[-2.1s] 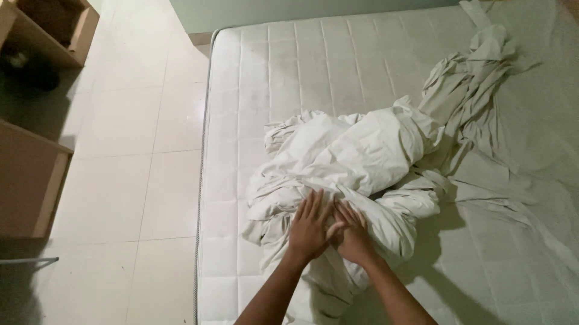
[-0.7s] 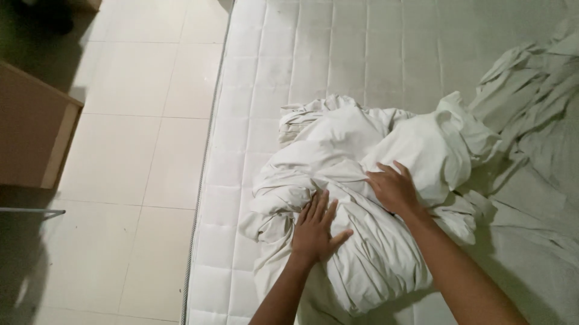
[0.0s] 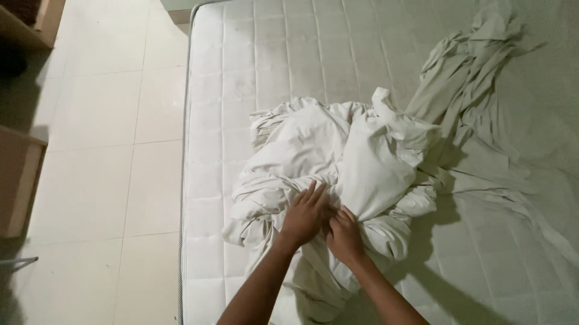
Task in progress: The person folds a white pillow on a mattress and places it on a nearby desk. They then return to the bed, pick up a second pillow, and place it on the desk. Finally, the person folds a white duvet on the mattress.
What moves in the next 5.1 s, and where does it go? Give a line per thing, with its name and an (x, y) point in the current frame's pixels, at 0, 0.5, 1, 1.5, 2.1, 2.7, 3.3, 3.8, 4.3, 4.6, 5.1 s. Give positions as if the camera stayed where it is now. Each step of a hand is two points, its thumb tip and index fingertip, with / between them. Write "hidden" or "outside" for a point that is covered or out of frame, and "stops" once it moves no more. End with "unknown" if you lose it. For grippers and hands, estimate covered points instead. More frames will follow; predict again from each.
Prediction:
crumpled white duvet: (326, 190) (328, 191) (335, 191) (333, 193) (302, 220) (198, 265) (199, 242) (187, 192) (199, 177) (207, 188) (196, 199)
left hand: (321, 212)/(326, 194) (332, 235)/(320, 205) (332, 249)/(329, 210) (328, 239)/(328, 218) (262, 258)/(272, 233) (151, 289)/(158, 265) (157, 280)/(153, 246) (157, 207)/(166, 182) (170, 186)/(187, 168) (175, 201)/(194, 180) (154, 212)/(171, 191)
right hand: (330, 229)/(327, 218) (346, 263)/(335, 202) (343, 239)/(337, 213) (343, 234)/(335, 214) (288, 262)/(280, 235) (172, 300)/(160, 276) (195, 252)/(198, 231) (191, 207)/(197, 185) (182, 192)/(193, 168) (186, 204)/(204, 183) (180, 218)/(211, 215)

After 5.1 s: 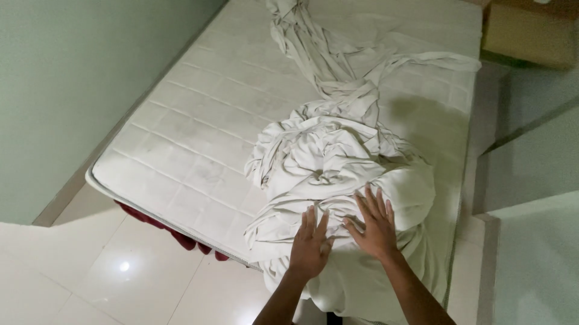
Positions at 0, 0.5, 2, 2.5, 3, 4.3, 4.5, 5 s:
crumpled white duvet: (339, 199) (343, 185) (311, 149) (310, 142) (304, 140) (309, 173) (322, 189) (327, 207)
left hand: (331, 241)/(325, 213) (342, 216)/(337, 191) (266, 150)/(252, 143) (274, 142)/(253, 132) (271, 141)/(256, 132) (299, 177)/(299, 162) (316, 191)/(306, 165) (333, 244)/(325, 205)
right hand: (345, 222)/(357, 193) (350, 202)/(367, 173) (278, 136)/(277, 123) (274, 137)/(268, 122) (272, 141)/(267, 129) (318, 168)/(301, 160) (332, 186)/(314, 172) (340, 220)/(328, 204)

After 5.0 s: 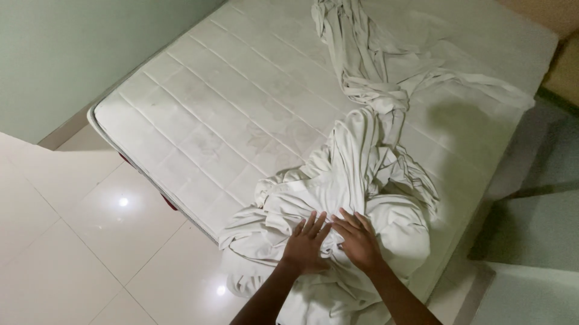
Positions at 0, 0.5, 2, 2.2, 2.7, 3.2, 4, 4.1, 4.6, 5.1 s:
crumpled white duvet: (330, 226) (332, 234) (340, 221) (338, 222) (317, 219) (243, 224) (233, 211) (236, 208) (251, 197) (261, 192)
left hand: (328, 267)/(329, 223) (321, 252)/(330, 228) (326, 236)/(332, 215) (324, 235)/(331, 213) (295, 226)/(297, 198) (223, 224)/(220, 194) (231, 250)/(224, 211) (233, 256)/(227, 213) (243, 232)/(241, 201) (265, 240)/(245, 196)
right hand: (341, 244)/(332, 224) (334, 278)/(334, 222) (348, 235)/(334, 212) (350, 229)/(333, 208) (325, 211)/(304, 189) (260, 202)/(228, 181) (252, 228)/(234, 207) (254, 231)/(236, 208) (267, 246)/(243, 194) (270, 217)/(254, 190)

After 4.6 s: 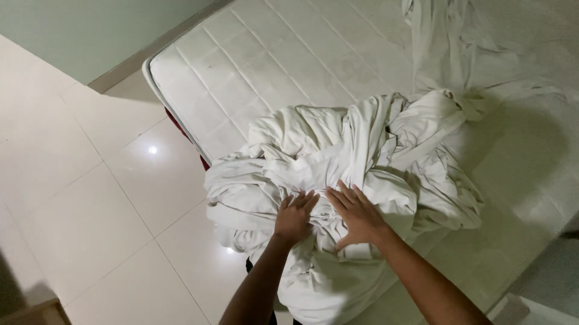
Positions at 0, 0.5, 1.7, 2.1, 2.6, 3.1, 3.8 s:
crumpled white duvet: (330, 194) (341, 192) (342, 193) (339, 197) (323, 211) (288, 248) (275, 281)
left hand: (311, 223)/(316, 194) (335, 240)/(323, 190) (322, 227)/(321, 188) (322, 224)/(322, 196) (308, 236)/(319, 206) (273, 270)/(296, 247) (262, 286)/(292, 284)
right hand: (338, 249)/(326, 190) (342, 218)/(334, 188) (332, 221)/(334, 189) (333, 220)/(334, 193) (329, 234)/(336, 207) (306, 277)/(322, 255) outside/(303, 317)

